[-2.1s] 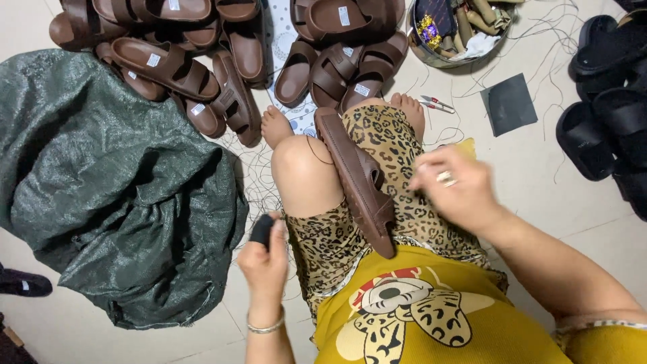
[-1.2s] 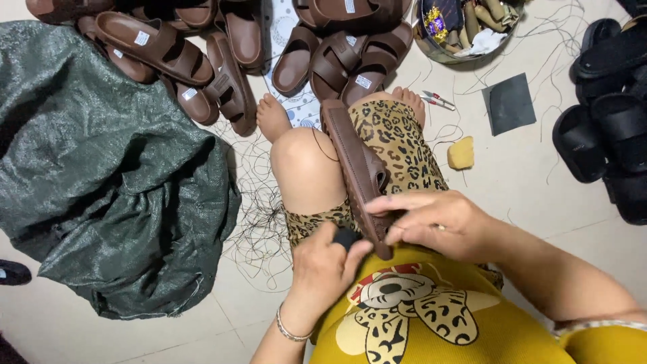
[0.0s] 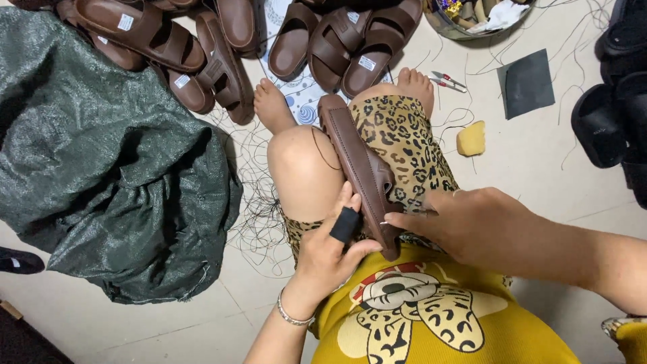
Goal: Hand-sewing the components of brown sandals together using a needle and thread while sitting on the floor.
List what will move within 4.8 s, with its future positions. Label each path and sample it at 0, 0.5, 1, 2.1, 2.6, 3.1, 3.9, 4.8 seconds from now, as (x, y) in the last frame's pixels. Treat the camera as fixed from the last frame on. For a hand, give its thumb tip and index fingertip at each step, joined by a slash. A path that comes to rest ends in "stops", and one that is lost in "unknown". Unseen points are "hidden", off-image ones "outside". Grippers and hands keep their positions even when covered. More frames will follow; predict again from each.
metal stitching awl: (406, 217) (381, 216) (393, 217) hidden hidden hidden (420, 212) (407, 212)
left hand: (382, 246)/(360, 195) (378, 235)/(351, 196) (373, 241)/(375, 223) (228, 227)/(218, 206) (369, 237)/(353, 203) (351, 273)/(364, 278) (386, 245)/(348, 187) (366, 235)/(366, 216)
right hand: (435, 243)/(392, 209) (380, 220)/(383, 212) (404, 223)/(392, 206) outside/(635, 36) (430, 251)/(427, 252) (449, 149)/(441, 144) (447, 231)/(396, 208) (443, 220)/(402, 204)

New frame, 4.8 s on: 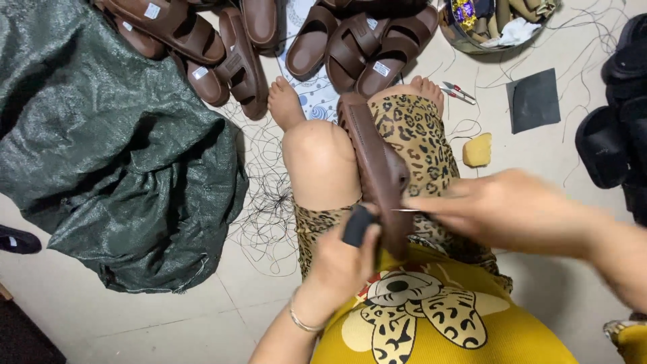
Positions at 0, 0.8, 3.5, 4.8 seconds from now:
brown sandal: (376, 170) (375, 178) (376, 168) (392, 192)
metal stitching awl: (414, 210) hidden (430, 208) hidden
black sewing thread: (346, 152) (340, 148) (338, 124) hidden
left hand: (374, 229)/(376, 211) (295, 220)/(291, 205) unknown
right hand: (450, 220)/(410, 202) (463, 157)/(458, 152) (410, 210)/(398, 192) (450, 237)/(421, 208)

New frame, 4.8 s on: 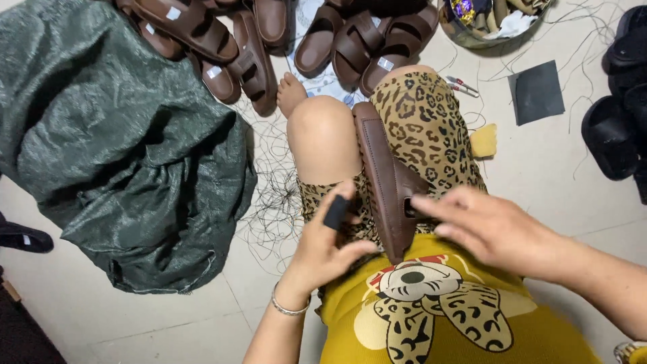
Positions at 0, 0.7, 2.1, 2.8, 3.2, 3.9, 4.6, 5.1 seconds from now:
metal stitching awl: hidden (425, 223) (434, 201) (422, 190) (408, 227) hidden hidden (420, 217)
black sewing thread: hidden hidden (402, 218) (389, 207) hidden hidden hidden hidden
left hand: (375, 249)/(352, 186) (395, 251)/(367, 182) (388, 258)/(380, 260) (405, 244)/(399, 247) (353, 273)/(350, 286) (318, 190)/(327, 179) (239, 182)/(224, 175) (389, 246)/(362, 181)
right hand: (447, 226)/(417, 197) (446, 245)/(408, 217) (412, 214)/(416, 225) (400, 203)/(395, 209) (389, 234)/(374, 232) (441, 247)/(426, 223) (474, 195)/(448, 158) (440, 243)/(402, 213)

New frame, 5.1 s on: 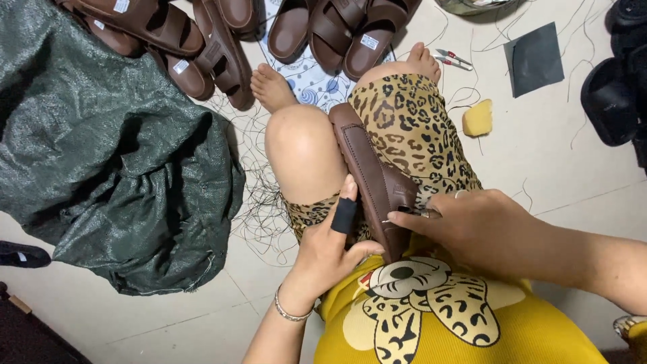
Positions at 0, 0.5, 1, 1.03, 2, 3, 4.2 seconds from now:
metal stitching awl: (417, 215) (386, 223) (455, 203) (474, 203) hidden hidden hidden
left hand: (384, 249)/(353, 184) (373, 246)/(354, 212) (348, 231)/(348, 217) (342, 231)/(338, 214) (310, 252)/(323, 246) (218, 167)/(242, 169) (388, 242)/(357, 182)
right hand: (438, 241)/(398, 213) (389, 229)/(384, 206) (484, 230)/(431, 195) (492, 228)/(442, 190) (402, 202)/(398, 199) (442, 179)/(443, 206) (432, 230)/(398, 209)

